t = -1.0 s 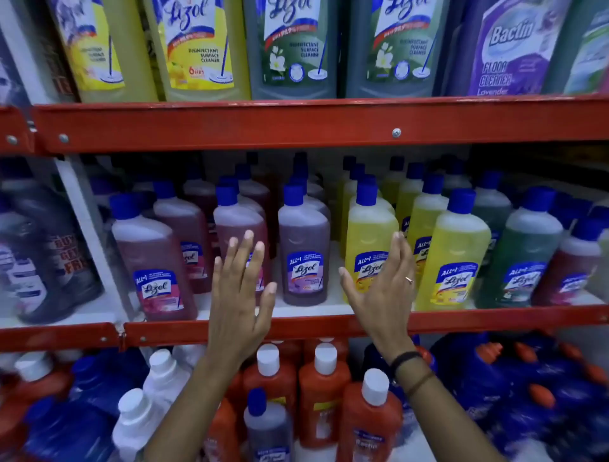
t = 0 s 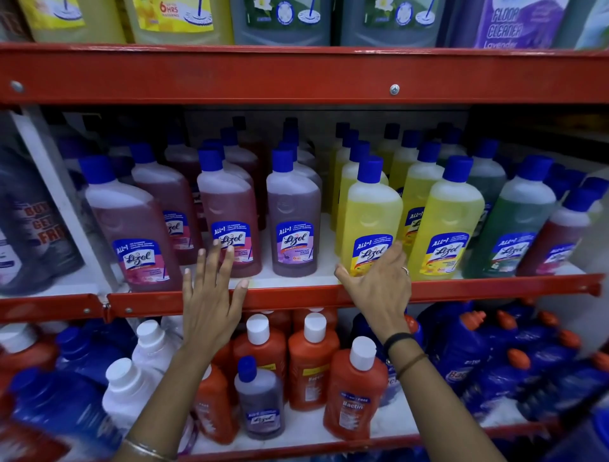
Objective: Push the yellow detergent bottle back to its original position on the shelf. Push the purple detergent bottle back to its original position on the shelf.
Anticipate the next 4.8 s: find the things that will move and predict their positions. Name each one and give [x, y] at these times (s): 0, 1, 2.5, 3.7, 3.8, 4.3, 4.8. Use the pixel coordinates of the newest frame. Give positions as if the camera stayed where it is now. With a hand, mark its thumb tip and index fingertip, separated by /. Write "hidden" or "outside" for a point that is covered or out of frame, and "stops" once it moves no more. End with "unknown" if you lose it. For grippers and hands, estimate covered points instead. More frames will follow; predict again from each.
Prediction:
pink Lizol bottle: [229, 218] [229, 218] [227, 221] [216, 229] stops
left hand: [243, 281]/[229, 249] [236, 294]/[227, 261] [196, 323]/[187, 285] [212, 284]/[187, 244] [212, 283]/[189, 246] [284, 283]/[267, 244] [281, 282]/[271, 247]
right hand: [339, 266]/[397, 243] [269, 247]/[325, 221] [201, 258]/[261, 220] [232, 258]/[239, 248] [237, 263]/[245, 249] [324, 254]/[320, 239] [337, 255]/[318, 246]

